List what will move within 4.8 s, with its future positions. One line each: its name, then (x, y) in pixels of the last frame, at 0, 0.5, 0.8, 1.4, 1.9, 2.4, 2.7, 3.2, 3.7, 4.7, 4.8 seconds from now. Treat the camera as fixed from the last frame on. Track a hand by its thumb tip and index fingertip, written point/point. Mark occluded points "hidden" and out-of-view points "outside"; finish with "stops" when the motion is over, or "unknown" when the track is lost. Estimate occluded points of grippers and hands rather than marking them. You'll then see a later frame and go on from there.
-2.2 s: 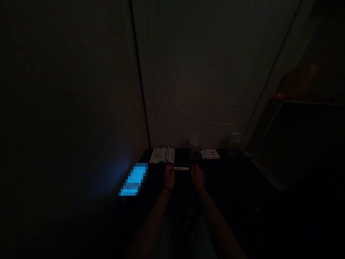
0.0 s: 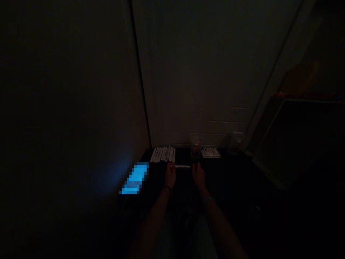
left hand: (175, 166)/(175, 165) (175, 165)/(176, 164) (175, 165)/(175, 165) (175, 166)/(174, 164) (175, 165)/(175, 165) (175, 166)/(175, 165) (174, 165)/(176, 165) (177, 165)/(179, 168) (180, 167)/(180, 165) (189, 172)/(188, 164) (189, 172)/(188, 164)
right hand: (194, 165)/(194, 168) (194, 165)/(194, 168) (194, 165)/(194, 168) (195, 165)/(195, 167) (195, 165)/(195, 167) (195, 166)/(194, 168) (194, 167)/(192, 170) (194, 166)/(192, 170) (190, 167)/(189, 170) (189, 172)/(186, 167) (190, 172)/(186, 166)

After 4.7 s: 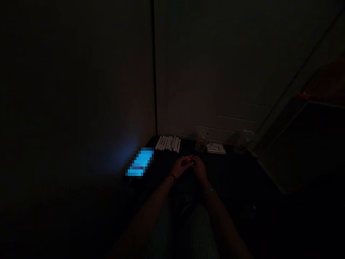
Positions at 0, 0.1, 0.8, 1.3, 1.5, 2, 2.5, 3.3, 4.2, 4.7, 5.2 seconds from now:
white marker pen: (190, 162) (190, 162) (190, 162) (190, 162) (190, 161) (190, 161) (190, 161) (196, 158) (195, 159) (190, 156) (187, 157)
left hand: (192, 164)/(192, 156) (192, 164)/(192, 156) (191, 163)/(193, 158) (192, 164)/(191, 160) (192, 164)/(191, 160) (192, 165)/(190, 160) (191, 164)/(190, 159) (187, 165)/(189, 157) (190, 164)/(190, 160) (183, 156)/(183, 155) (178, 155)/(180, 155)
right hand: (192, 163)/(189, 158) (192, 163)/(189, 158) (191, 162)/(190, 158) (191, 164)/(187, 158) (191, 164)/(187, 157) (192, 164)/(188, 158) (191, 164)/(188, 157) (190, 160)/(191, 160) (206, 156)/(203, 156) (202, 156)/(199, 159) (198, 157)/(196, 162)

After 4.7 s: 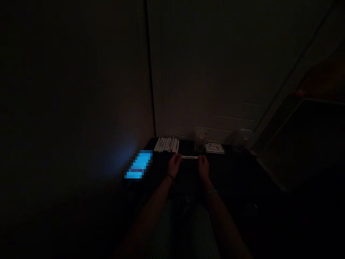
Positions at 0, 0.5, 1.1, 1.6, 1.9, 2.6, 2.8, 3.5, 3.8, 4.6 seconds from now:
left hand: (182, 157)/(182, 156) (177, 156)/(179, 156) stops

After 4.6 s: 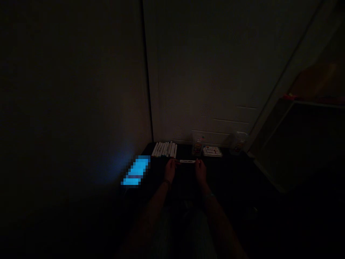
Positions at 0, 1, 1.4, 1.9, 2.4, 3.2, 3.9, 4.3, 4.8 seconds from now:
white marker pen: (187, 161) (187, 161) (187, 161) (187, 161) (187, 161) (191, 161) (197, 154) (183, 166) (183, 162)
left hand: (175, 160)/(178, 161) (176, 160)/(178, 162) (176, 160)/(178, 162) (176, 160)/(178, 161) (175, 160)/(177, 163) (180, 163)/(181, 167) (183, 164)/(184, 166) (178, 161)/(180, 162) (173, 160)/(175, 160)
right hand: (198, 161)/(196, 165) (198, 160)/(196, 165) (199, 160)/(196, 164) (199, 160)/(197, 165) (198, 160)/(196, 164) (202, 160)/(198, 163) (198, 160)/(196, 157) (187, 164)/(186, 169) (195, 161)/(192, 167)

